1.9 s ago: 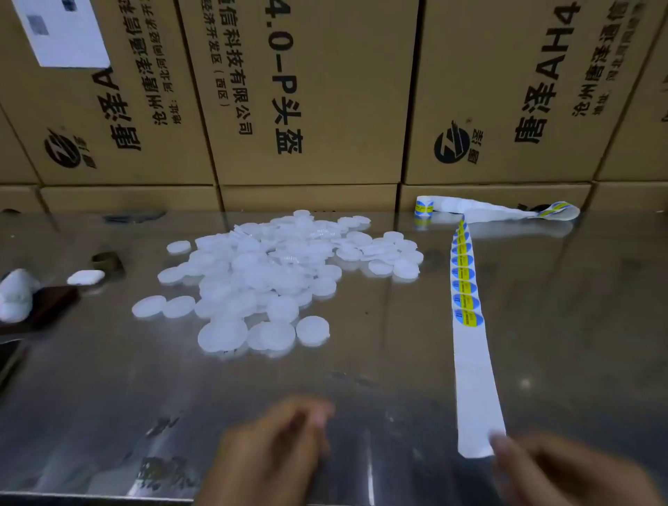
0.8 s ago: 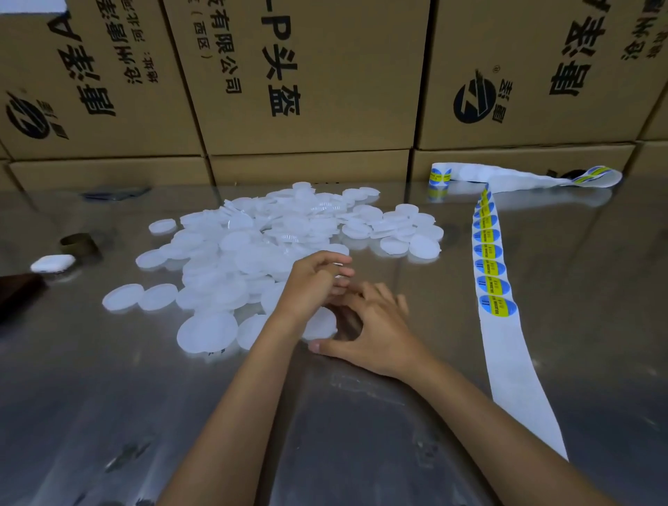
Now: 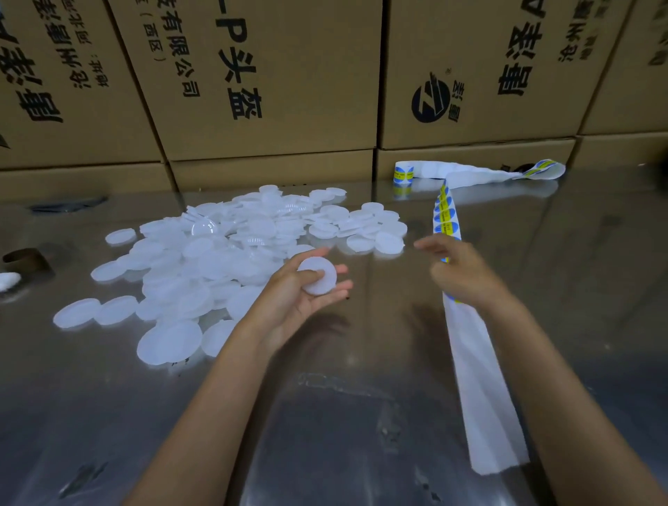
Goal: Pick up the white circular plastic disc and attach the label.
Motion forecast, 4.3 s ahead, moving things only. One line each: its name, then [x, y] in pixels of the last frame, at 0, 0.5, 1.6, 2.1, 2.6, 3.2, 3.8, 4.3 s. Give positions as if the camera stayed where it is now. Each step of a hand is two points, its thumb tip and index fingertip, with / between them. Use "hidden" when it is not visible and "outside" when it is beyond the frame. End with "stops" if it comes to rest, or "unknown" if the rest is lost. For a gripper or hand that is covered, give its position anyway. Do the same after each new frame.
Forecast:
white plastic disc: [316, 275] [336, 279] [347, 286] [350, 287] [347, 284] [338, 268] [347, 271] [355, 274]
strip of blue and yellow labels: [446, 212] [414, 234] [395, 245] [393, 246] [395, 244] [414, 235] stops
round blue and yellow label: [431, 307] [396, 322] [374, 336] [373, 328] [400, 294] [347, 265] [350, 270] [357, 273]
round blue and yellow label: [427, 286] [393, 297] [371, 310] [370, 309] [369, 307] [411, 337] stops
left hand: [320, 274]/[329, 252] [353, 280]/[349, 257] [356, 306]/[358, 274] [357, 310]/[361, 273] [362, 294]/[361, 270] [332, 254]/[349, 242] [339, 256]/[358, 246] [348, 258]/[371, 246]
right hand: [431, 266]/[412, 246] [393, 344]/[387, 302] [373, 328]/[373, 304] [375, 322]/[371, 309] [396, 300]/[402, 291] [342, 267]/[350, 255] [342, 274]/[357, 248] [341, 279]/[386, 291]

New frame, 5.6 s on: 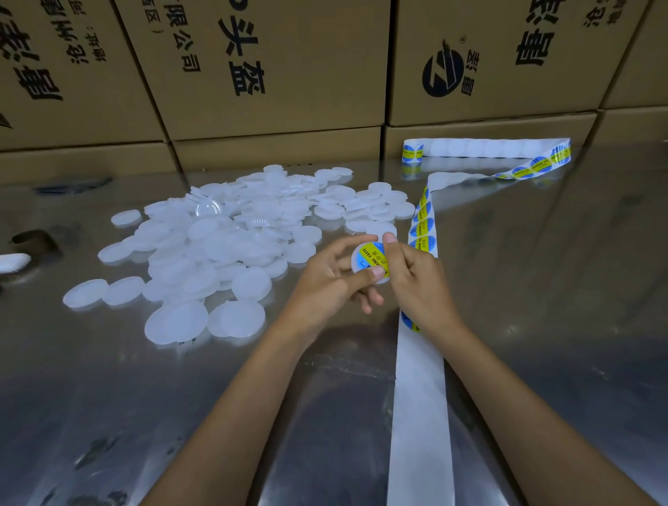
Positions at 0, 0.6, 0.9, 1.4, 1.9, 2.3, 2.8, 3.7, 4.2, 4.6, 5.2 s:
white plastic disc: [372, 262] [363, 261] [371, 257] [499, 231] [500, 250] [498, 256] stops
white plastic disc: [300, 251] [300, 251] [300, 251] [300, 251] [317, 259] [324, 247] [326, 258] [356, 267] [357, 266] [359, 263] [363, 257]
strip of blue and yellow labels: [423, 217] [423, 217] [423, 217] [423, 217] [423, 217] [423, 217] [410, 217] [395, 231] [391, 232] [410, 222] [418, 219]
round blue and yellow label: [372, 261] [363, 261] [371, 257] [500, 232] [501, 247] [499, 254] stops
round blue and yellow label: [417, 319] [417, 319] [417, 319] [417, 319] [417, 319] [417, 319] [369, 319] [369, 319] [372, 316] [400, 265] [367, 257]
round blue and yellow label: hidden hidden hidden [420, 291] [420, 291] [402, 291] [379, 291] hidden hidden [381, 300] [390, 305]
left hand: [380, 269]/[377, 240] [356, 249]/[362, 243] [366, 267]/[370, 236] [306, 267]/[297, 243] [307, 268]/[309, 268] [317, 251]/[318, 254] [319, 253]/[329, 249] [346, 274]/[366, 256] [345, 271]/[370, 254] [348, 276]/[358, 241] [350, 261]/[360, 235]
right hand: [385, 235]/[397, 277] [371, 242]/[387, 285] [383, 237]/[402, 274] [496, 246]/[480, 251] [473, 253]/[464, 248] [407, 274]/[397, 259] [358, 304]/[364, 279] [371, 311]/[370, 293] [373, 309]/[371, 301] [392, 269]/[403, 259] [360, 260]/[372, 248]

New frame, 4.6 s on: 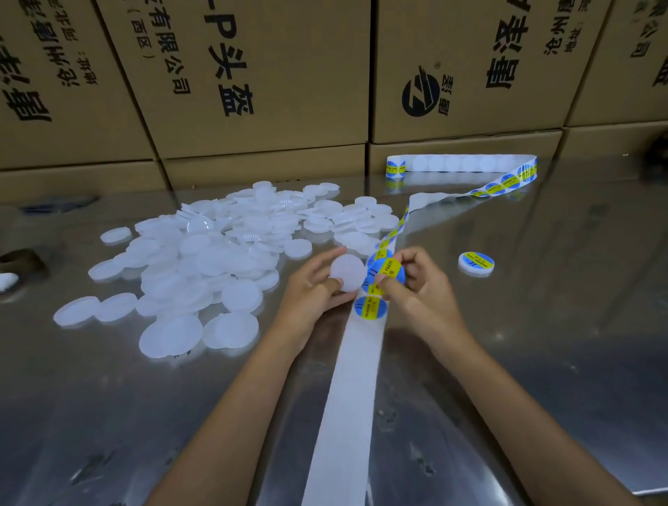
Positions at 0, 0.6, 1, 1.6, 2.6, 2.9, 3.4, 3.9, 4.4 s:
white plastic disc: [348, 272] [350, 265] [354, 267] [361, 266] [361, 271] [344, 274] [367, 270] [477, 263] [482, 262]
round blue and yellow label: [385, 272] [354, 266] [357, 267] [362, 266] [361, 271] [344, 274] [366, 270] [477, 262] [483, 261]
left hand: [337, 285]/[346, 252] [339, 270]/[347, 246] [344, 270]/[351, 246] [352, 274]/[357, 247] [363, 279]/[363, 250] [346, 264]/[344, 254] [356, 279]/[359, 247] [338, 273]/[342, 249] [264, 281]/[252, 259]
right hand: [378, 276]/[388, 267] [348, 269]/[359, 258] [351, 270]/[361, 257] [364, 254]/[380, 277] [374, 259]/[358, 252] [344, 275]/[341, 255] [375, 257]/[372, 256] [487, 268]/[486, 267] [452, 270]/[450, 254]

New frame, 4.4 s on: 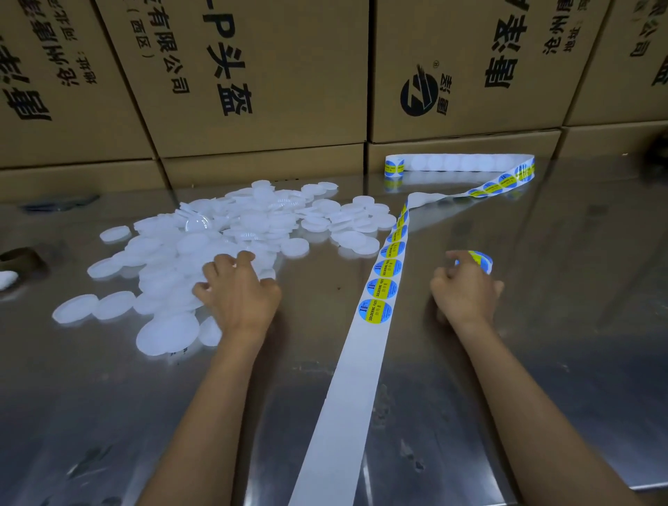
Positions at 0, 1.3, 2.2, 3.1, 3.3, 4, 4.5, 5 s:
white plastic disc: hidden [318, 278] [330, 280] [356, 280] [358, 280] [360, 276] [366, 285] [356, 281]
strip of blue and yellow labels: [399, 230] [393, 234] [375, 242] [392, 234] stops
round blue and yellow label: [375, 311] [367, 316] [356, 317] [360, 279] [361, 279] [361, 275] [366, 284] [356, 281]
round blue and yellow label: [382, 288] [372, 292] hidden [369, 317] stops
round blue and yellow label: [388, 268] [375, 265] hidden hidden hidden hidden hidden hidden
left hand: [260, 280]/[249, 258] [319, 286]/[322, 259] [327, 287]/[344, 259] [349, 261]/[364, 258] [349, 260]/[366, 257] [355, 262]/[373, 254] [368, 292]/[368, 261] [354, 265]/[347, 267]
right hand: [447, 269]/[446, 254] [362, 301]/[361, 282] [355, 314]/[355, 307] [354, 283]/[363, 267] [355, 284]/[362, 269] [346, 278]/[379, 289] [384, 254]/[390, 285] [354, 274]/[381, 300]

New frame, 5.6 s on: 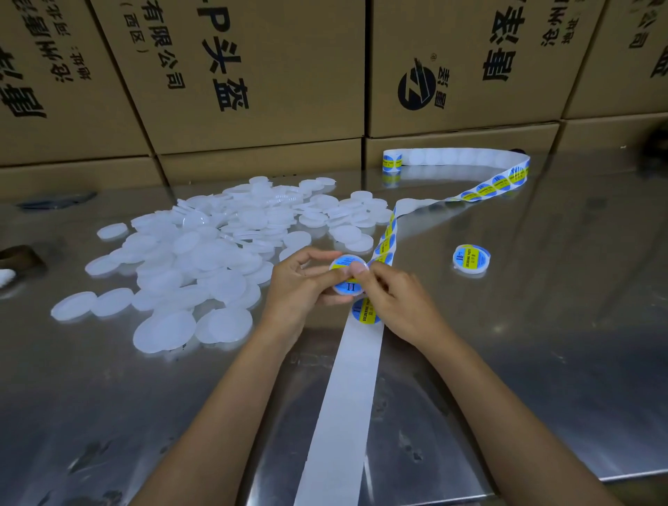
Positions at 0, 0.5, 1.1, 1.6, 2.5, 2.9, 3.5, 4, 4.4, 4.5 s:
white plastic disc: [349, 275] [370, 261] [454, 254] [434, 262] stops
white plastic disc: hidden hidden [292, 271] [320, 257] [326, 271] [329, 272] [328, 273] [353, 278] stops
strip of blue and yellow labels: [389, 230] [389, 230] [389, 230] [389, 230] [368, 238] [375, 234] [379, 230] stops
round blue and yellow label: [349, 275] [370, 261] [454, 252] [434, 260] stops
round blue and yellow label: [366, 311] [366, 311] [366, 311] [366, 311] [359, 319] [359, 311] [365, 267] [355, 276] stops
round blue and yellow label: hidden [373, 284] [373, 284] [373, 284] hidden hidden [357, 299] hidden hidden hidden
left hand: [352, 269]/[343, 258] [341, 264]/[344, 251] [288, 269]/[286, 252] [320, 244]/[319, 239] [336, 276]/[341, 253] [338, 277]/[345, 254] [322, 256]/[340, 253] [344, 258]/[365, 251] stops
right hand: [353, 264]/[370, 297] [372, 257]/[384, 286] [451, 254]/[438, 254] [384, 257]/[382, 255] [351, 320]/[352, 301] [351, 312]/[357, 298] [362, 270]/[374, 258] [349, 278]/[363, 267] [350, 279]/[363, 267] [346, 278]/[365, 260]

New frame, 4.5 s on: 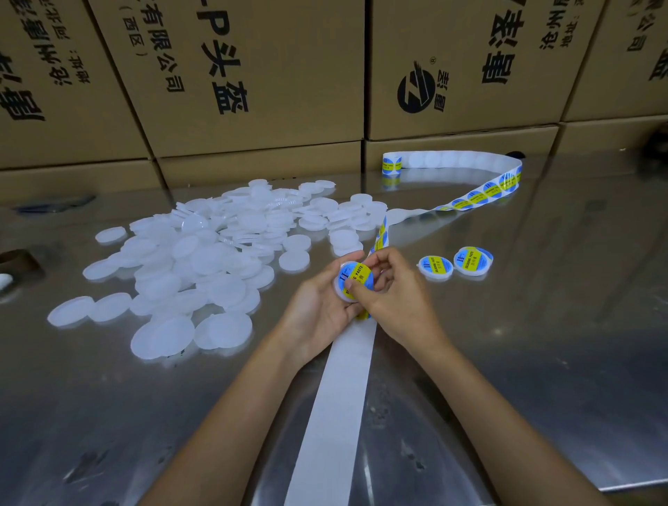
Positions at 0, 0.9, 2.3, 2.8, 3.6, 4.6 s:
white plastic disc: [354, 282] [365, 284] [362, 272] [348, 276] [456, 258] [455, 258]
white plastic disc: [294, 260] [294, 260] [294, 260] [294, 260] [295, 261] [321, 281]
round blue and yellow label: [355, 281] [365, 284] [362, 272] [348, 276] [456, 257] [455, 257]
left hand: [346, 264]/[363, 258] [363, 285]/[363, 265] [358, 282]/[353, 258] [342, 263]/[335, 265] [283, 277]/[284, 252] [329, 288]/[322, 272]
right hand: [346, 283]/[365, 264] [382, 255]/[392, 285] [366, 265]/[383, 300] [354, 271]/[376, 300] [434, 269]/[424, 265] [363, 306]/[363, 290]

